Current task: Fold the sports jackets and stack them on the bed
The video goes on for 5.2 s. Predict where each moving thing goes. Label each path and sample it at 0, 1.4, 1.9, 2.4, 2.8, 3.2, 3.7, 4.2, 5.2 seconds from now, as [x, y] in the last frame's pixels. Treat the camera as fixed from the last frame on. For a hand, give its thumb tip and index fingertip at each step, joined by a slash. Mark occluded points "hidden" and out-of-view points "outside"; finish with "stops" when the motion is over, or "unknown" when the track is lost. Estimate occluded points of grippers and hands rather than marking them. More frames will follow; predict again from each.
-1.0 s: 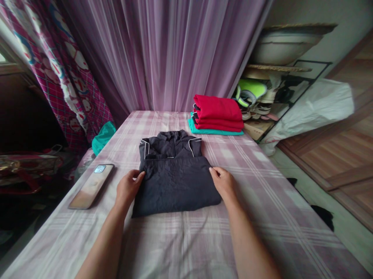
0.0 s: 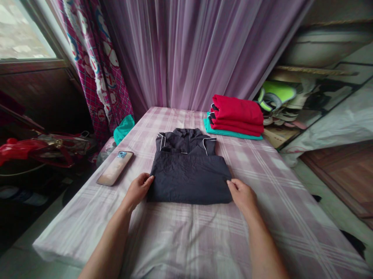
dark navy sports jacket with white piping: [188, 169] [186, 170] [188, 169] [186, 168] [187, 168] [187, 169] [187, 168] [188, 169] [191, 178]
left hand: [156, 175]/[153, 181] [158, 161]/[153, 156] [171, 166]/[168, 155] [175, 171]/[170, 157] [179, 172]/[178, 161] [183, 182]/[182, 169] [171, 184]/[174, 172] [172, 185]/[168, 186] [149, 178]/[147, 177]
right hand: [227, 181]/[226, 185] [222, 172]/[220, 166] [209, 168]/[209, 158] [204, 173]/[205, 162] [200, 177]/[200, 165] [196, 187]/[194, 174] [204, 191]/[200, 179] [220, 206]/[207, 183] [241, 180]/[237, 184]

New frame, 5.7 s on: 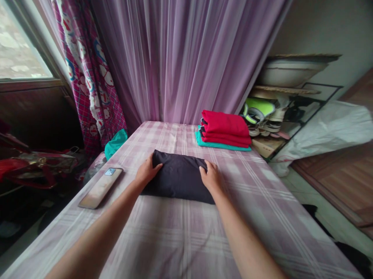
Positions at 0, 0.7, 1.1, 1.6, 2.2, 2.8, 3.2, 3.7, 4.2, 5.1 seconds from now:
left hand: [161, 163]/[153, 152] [158, 162]/[153, 151] [171, 166]/[168, 158] [163, 168]/[159, 159] [158, 169]/[156, 162] [160, 169]/[156, 161] [172, 174]/[170, 164] stops
right hand: [202, 166]/[204, 159] [199, 162]/[197, 155] [172, 168]/[175, 160] [191, 168]/[194, 160] [191, 168]/[194, 161] [176, 175]/[177, 166] [177, 175]/[178, 167] [178, 173]/[178, 164] [182, 173]/[183, 165] [179, 176]/[180, 167]

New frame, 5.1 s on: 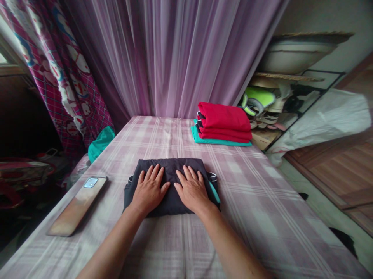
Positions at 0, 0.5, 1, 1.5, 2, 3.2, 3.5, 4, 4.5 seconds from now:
dark navy sports jacket with white piping: [171, 188] [171, 188] [172, 189] [172, 187] [172, 187] [222, 155] stops
right hand: [175, 183]/[176, 171] [174, 188]/[176, 175] [174, 190]/[176, 177] [201, 175]/[202, 166] [204, 178]/[201, 172] [210, 178]/[203, 173] [214, 176]/[208, 173] [213, 196]/[207, 191] [219, 205]/[211, 202]

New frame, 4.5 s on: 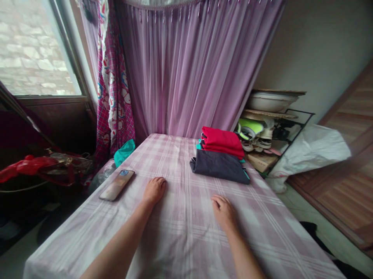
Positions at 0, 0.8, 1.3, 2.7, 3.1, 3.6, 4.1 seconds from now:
dark navy sports jacket with white piping: [220, 166] [220, 166] [220, 166] [220, 166] [215, 163] [204, 171] [190, 181]
left hand: [164, 183]/[167, 182] [163, 183]/[166, 182] [163, 183]/[166, 182] [162, 177]/[162, 173] [157, 172]/[157, 171] [151, 168]/[153, 168] [138, 163]/[142, 163]
right hand: [215, 201]/[209, 200] [215, 201]/[209, 200] [215, 201]/[209, 200] [221, 188]/[218, 181] [214, 168]/[212, 168] unknown

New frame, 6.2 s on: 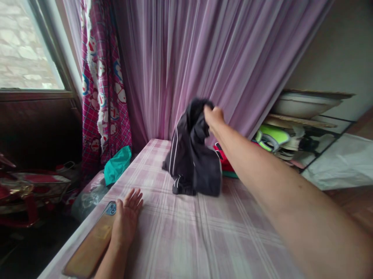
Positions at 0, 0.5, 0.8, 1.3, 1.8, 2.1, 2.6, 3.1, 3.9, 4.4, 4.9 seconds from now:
dark navy sports jacket with white piping: hidden [174, 155] [175, 178] stops
red sports jacket with black sleeves: [224, 156] [224, 156] [224, 156] [244, 155] [222, 210] [239, 256] [214, 258] [217, 226] [200, 163] [174, 147] [178, 154]
red sports jacket with white chest stripes: [227, 164] [227, 164] [227, 164] [227, 164] [227, 164] [227, 164] [227, 164] [227, 164] [227, 164] [227, 164] [246, 159]
left hand: [118, 197]/[135, 189] [117, 197]/[134, 190] [120, 196]/[136, 190] [123, 195]/[136, 190] [123, 194]/[137, 190] [124, 194]/[138, 190] [125, 194]/[138, 190] [124, 194]/[138, 190] [122, 195]/[137, 190] [123, 195]/[137, 190] [126, 193]/[137, 191]

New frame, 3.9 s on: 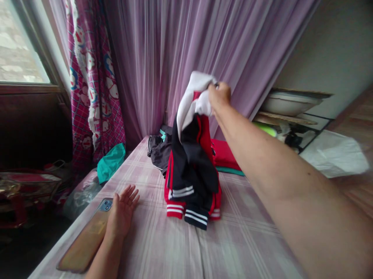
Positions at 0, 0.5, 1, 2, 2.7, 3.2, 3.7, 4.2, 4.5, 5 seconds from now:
red sports jacket with black sleeves: [192, 159] [168, 144] [171, 151] stops
red sports jacket with white chest stripes: [225, 153] [225, 153] [236, 152] [238, 209] [263, 259] [260, 231] [174, 128] [172, 149] stops
red sports jacket: [226, 164] [226, 164] [226, 164] [226, 164] [226, 164] [226, 164] [226, 164] [226, 164] [235, 154] [238, 184]
left hand: [115, 192]/[131, 186] [117, 191]/[131, 187] [120, 190]/[132, 188] [122, 190]/[132, 187] [125, 189]/[133, 187] [127, 190]/[133, 187] stops
right hand: [194, 93]/[196, 100] [183, 169]/[182, 167] [208, 153]/[210, 150] [213, 192]/[212, 187] [219, 202]/[214, 180] [226, 178]/[223, 174] [197, 106]/[199, 97] [206, 167]/[199, 160] [220, 163]/[220, 156] [215, 180]/[215, 183]

